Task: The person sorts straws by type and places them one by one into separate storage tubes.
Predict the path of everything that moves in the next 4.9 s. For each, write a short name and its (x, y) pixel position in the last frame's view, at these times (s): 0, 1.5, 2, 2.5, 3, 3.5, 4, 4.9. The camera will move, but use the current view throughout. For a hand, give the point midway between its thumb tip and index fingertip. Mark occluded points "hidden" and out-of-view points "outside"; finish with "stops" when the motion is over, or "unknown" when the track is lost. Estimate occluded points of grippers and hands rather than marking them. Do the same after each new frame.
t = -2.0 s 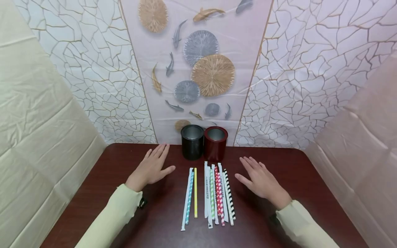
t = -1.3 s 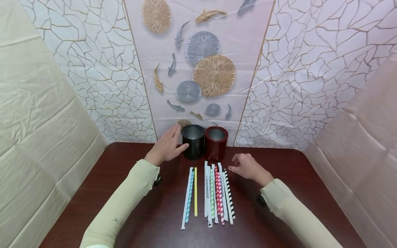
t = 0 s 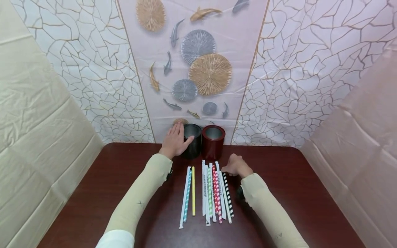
black and white striped straw: (228, 193) (231, 189) (233, 171) (228, 143) (223, 113) (208, 105) (197, 118) (191, 133)
right hand: (228, 170) (230, 166) (234, 150) (232, 122) (233, 92) (220, 91) (207, 108) (206, 118)

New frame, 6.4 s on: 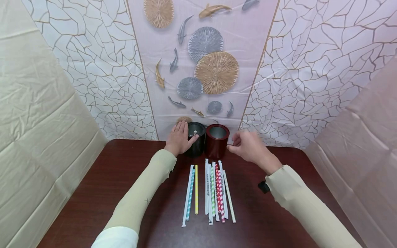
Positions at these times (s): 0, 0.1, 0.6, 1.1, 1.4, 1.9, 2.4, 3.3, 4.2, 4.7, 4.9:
pale dotted white straw: (229, 196) (229, 196) (229, 196) (229, 196) (229, 196) (230, 196) (232, 196) (231, 188) (229, 170) (227, 155) (225, 146)
right hand: (234, 144) (234, 149) (232, 163) (229, 172) (229, 176) (231, 177) (230, 178) (228, 170) (226, 149) (225, 135) (223, 126)

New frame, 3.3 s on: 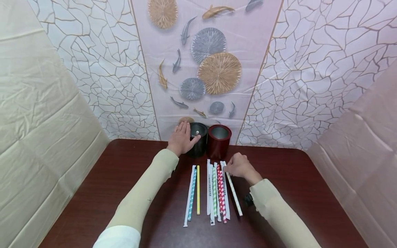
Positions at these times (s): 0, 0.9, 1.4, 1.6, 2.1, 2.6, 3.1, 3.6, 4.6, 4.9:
pale dotted white straw: (233, 189) (231, 170) (230, 156) (228, 146) (218, 120) (210, 109) (207, 112) (203, 121) (193, 132) (193, 132)
right hand: (230, 170) (228, 150) (227, 135) (226, 126) (220, 103) (215, 96) (214, 102) (210, 111) (225, 119) (227, 125)

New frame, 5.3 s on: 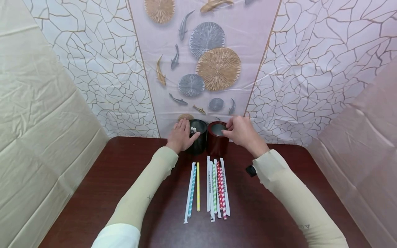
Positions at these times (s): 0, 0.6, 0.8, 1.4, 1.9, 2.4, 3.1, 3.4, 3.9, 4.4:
pink and white striped straw: (223, 194) (223, 194) (223, 194) (223, 194) (223, 194) (223, 192) (226, 191) (227, 188) (228, 178) (231, 159)
right hand: (229, 130) (231, 153) (229, 158) (226, 169) (225, 172) (223, 171) (226, 169) (227, 166) (227, 157) (231, 138)

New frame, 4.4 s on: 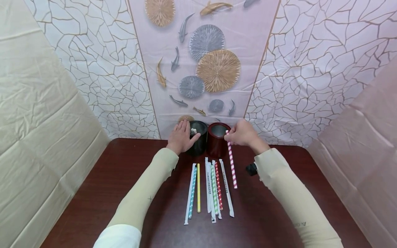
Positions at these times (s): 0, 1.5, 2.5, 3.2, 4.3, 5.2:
pink and white striped straw: (231, 160) (208, 105) (200, 126) (203, 129) stops
right hand: (231, 139) (219, 92) (205, 113) (215, 124) (223, 165) (222, 170)

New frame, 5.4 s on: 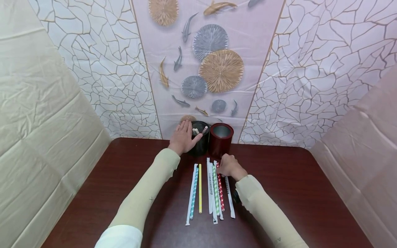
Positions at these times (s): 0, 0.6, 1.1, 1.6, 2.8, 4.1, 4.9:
red straw with white dots: (220, 187) (221, 187) (223, 187) (225, 184) (226, 150) (205, 114) (206, 127)
right hand: (223, 171) (223, 170) (223, 170) (225, 167) (225, 132) (212, 108) (220, 120)

